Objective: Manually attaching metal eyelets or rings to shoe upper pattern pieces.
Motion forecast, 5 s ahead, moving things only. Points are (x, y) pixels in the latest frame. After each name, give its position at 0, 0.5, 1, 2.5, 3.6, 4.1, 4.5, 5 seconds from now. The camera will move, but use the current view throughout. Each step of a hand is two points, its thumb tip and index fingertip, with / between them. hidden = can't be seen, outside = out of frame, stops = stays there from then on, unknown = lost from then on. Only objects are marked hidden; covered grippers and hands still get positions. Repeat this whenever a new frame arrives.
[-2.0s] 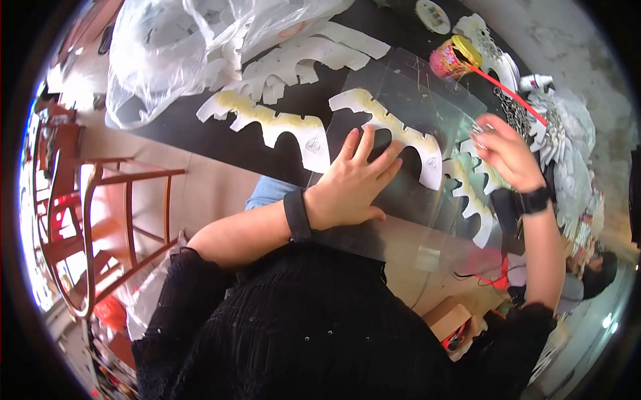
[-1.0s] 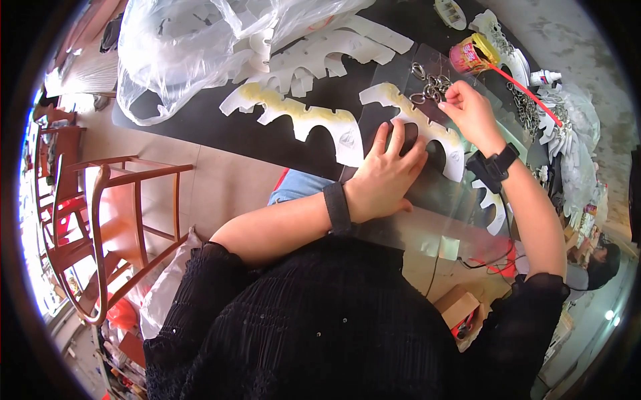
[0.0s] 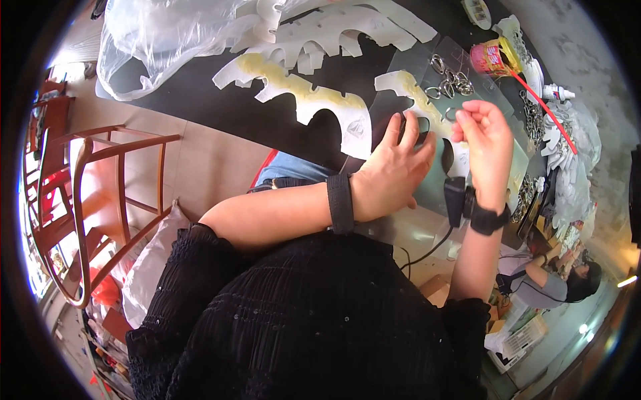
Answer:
metal ring: (452, 114) (431, 94) (437, 102) (428, 104) stops
left hand: (407, 196)/(427, 148) (411, 200)/(423, 152) (410, 199)/(424, 153) (417, 197)/(429, 145) (426, 189)/(438, 124) (428, 187)/(439, 123) (430, 187)/(439, 128) (424, 191)/(432, 138)
right hand: (461, 111)/(459, 101) (441, 89)/(438, 87) (444, 96)/(445, 95) (431, 95)/(433, 94) (432, 95)/(435, 96) (436, 95)/(437, 92) (437, 97)/(438, 93) (443, 86)/(443, 77)

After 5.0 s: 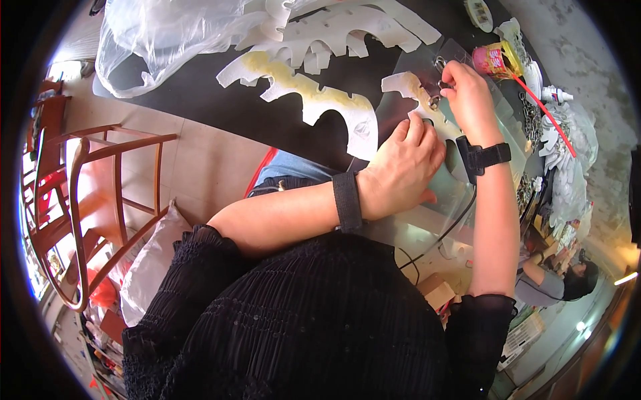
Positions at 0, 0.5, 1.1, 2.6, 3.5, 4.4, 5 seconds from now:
metal ring: (444, 86) (443, 93) (425, 87) (421, 86) stops
left hand: (427, 192)/(435, 140) (421, 188)/(424, 139) (413, 170)/(419, 123) (416, 165)/(430, 105) (418, 165)/(431, 105) (429, 166)/(432, 110) (341, 196)/(344, 163)
right hand: (446, 88)/(447, 79) (443, 88)/(438, 80) (431, 81)/(428, 80) (426, 79)/(427, 78) (425, 79)/(429, 78) (426, 76)/(430, 78) (419, 109)/(426, 106)

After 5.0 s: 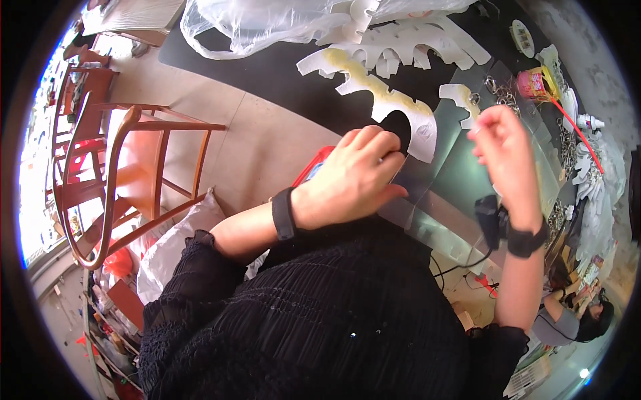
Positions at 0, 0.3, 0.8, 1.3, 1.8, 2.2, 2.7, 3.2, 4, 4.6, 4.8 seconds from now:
white notched shoe upper piece with yellow glue: (382, 92) (388, 96) (467, 183) (467, 177) stops
metal ring: hidden hidden hidden hidden hidden (518, 116) (527, 131) (470, 161) (456, 149) stops
left hand: (396, 196)/(404, 163) (388, 231)/(415, 197) (384, 220)/(418, 190) (407, 242)/(423, 192) (415, 212)/(431, 176) (411, 210)/(428, 176) (408, 209)/(433, 175) (411, 203)/(435, 174) (412, 215)/(452, 175) (421, 216)/(460, 168) (421, 215)/(459, 166)
right hand: (473, 124)/(479, 122) (433, 136)/(445, 127) (488, 232)/(492, 226) (492, 224)/(493, 220) (530, 187)/(536, 178) (519, 129)/(519, 112) (528, 135)/(526, 126) (477, 159)/(477, 155) (463, 144)/(464, 143) stops

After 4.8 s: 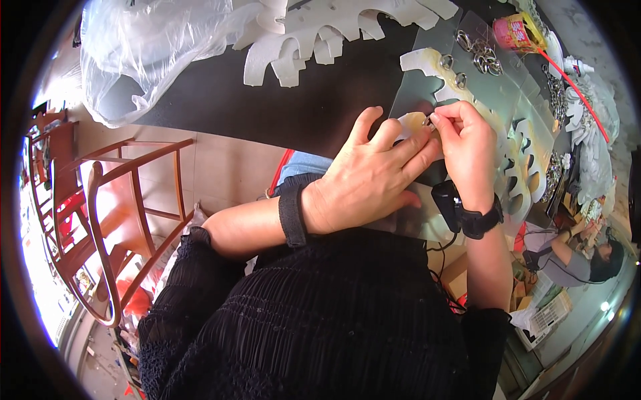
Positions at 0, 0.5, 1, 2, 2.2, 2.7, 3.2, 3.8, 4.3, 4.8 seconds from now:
metal ring: hidden hidden hidden hidden hidden (498, 72) (469, 108) (443, 120) (441, 117) (455, 132)
left hand: (405, 204)/(438, 144) (406, 206)/(438, 142) (410, 205)/(436, 142) (414, 197)/(441, 148) (412, 199)/(445, 149) (413, 207)/(449, 152) (413, 202)/(446, 152) (411, 203)/(441, 154) (414, 212)/(438, 157) (404, 227)/(428, 185)
right hand: (435, 115)/(439, 115) (435, 113)/(439, 113) (436, 113)/(440, 114) (451, 119)/(459, 120) (491, 149)/(499, 124) (499, 76)/(502, 71) (481, 115)/(483, 111) (458, 120)/(454, 112) (454, 118)/(452, 111) (468, 127)/(464, 120)

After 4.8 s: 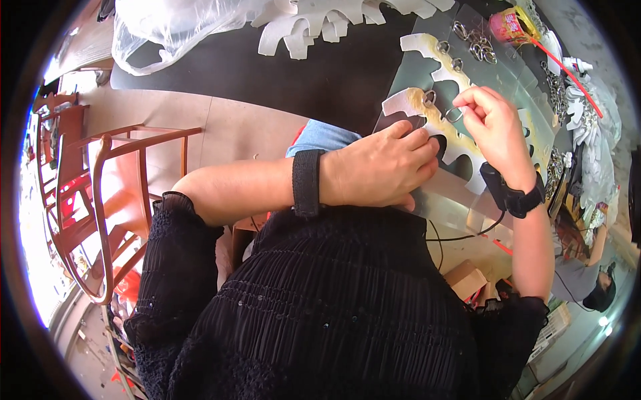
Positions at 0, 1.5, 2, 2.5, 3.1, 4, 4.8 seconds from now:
metal ring: (454, 114) (443, 116) stops
left hand: (404, 207)/(427, 164) (416, 202)/(440, 153) (416, 203)/(440, 147) (417, 198)/(442, 139) (414, 194)/(443, 137) (411, 200)/(447, 149) (406, 203)/(442, 153)
right hand: (466, 110)/(462, 102) (453, 111)/(454, 107) (453, 110)/(454, 106) (453, 111)/(453, 106) (452, 110)/(453, 106) (451, 121)/(450, 112) (449, 121)/(449, 115)

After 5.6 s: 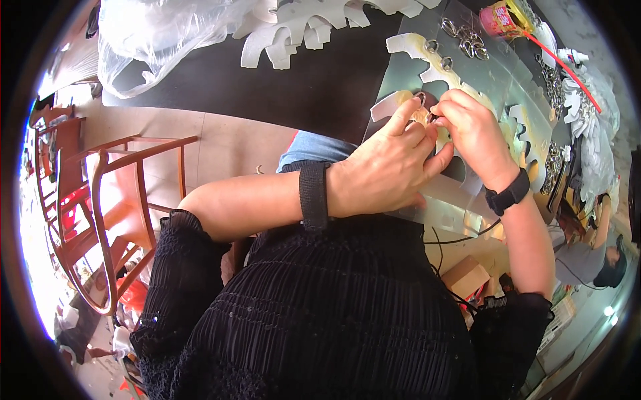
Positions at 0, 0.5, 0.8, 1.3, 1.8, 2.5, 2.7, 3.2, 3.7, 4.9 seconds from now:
white notched shoe upper piece with yellow glue: (452, 79) (452, 79) (452, 79) (452, 79) (452, 79) (452, 79) (452, 79) (452, 79) (452, 79) (422, 73)
white notched shoe upper piece with yellow glue: (444, 138) (444, 138) (444, 138) (444, 138) (444, 138) (434, 135) (433, 133) (375, 115) (328, 106) (298, 116)
metal ring: (447, 63) (447, 63) (447, 63) (447, 63) (447, 63) (447, 63) (447, 63) (447, 63) (447, 63) (414, 55)
metal ring: (432, 46) (432, 46) (432, 46) (432, 46) (432, 46) (432, 46) (432, 46) (432, 46) (432, 46) (395, 39)
metal ring: (420, 99) (420, 99) (420, 99) (420, 99) (420, 99) (416, 97) (414, 95) (346, 75) (287, 77) hidden
metal ring: (432, 118) (431, 118) (431, 119) (430, 119) (431, 116) (426, 113) (425, 113) (365, 94) (314, 88) hidden
left hand: (412, 202)/(445, 147) (408, 205)/(442, 143) (407, 206)/(441, 142) (410, 209)/(440, 145) (413, 211)/(444, 148) (399, 169)/(432, 132) (378, 112)/(399, 77) (306, 72)/(322, 49) (250, 91)/(258, 73) (363, 52)/(358, 40)
right hand: (445, 122)/(441, 115) (444, 123)/(440, 115) (444, 123)/(440, 115) (445, 124)/(440, 114) (482, 118)/(481, 111) (465, 177)/(472, 170) (463, 178)/(469, 170) (426, 162)/(432, 151) (394, 139)/(400, 127) (465, 120)/(469, 111)

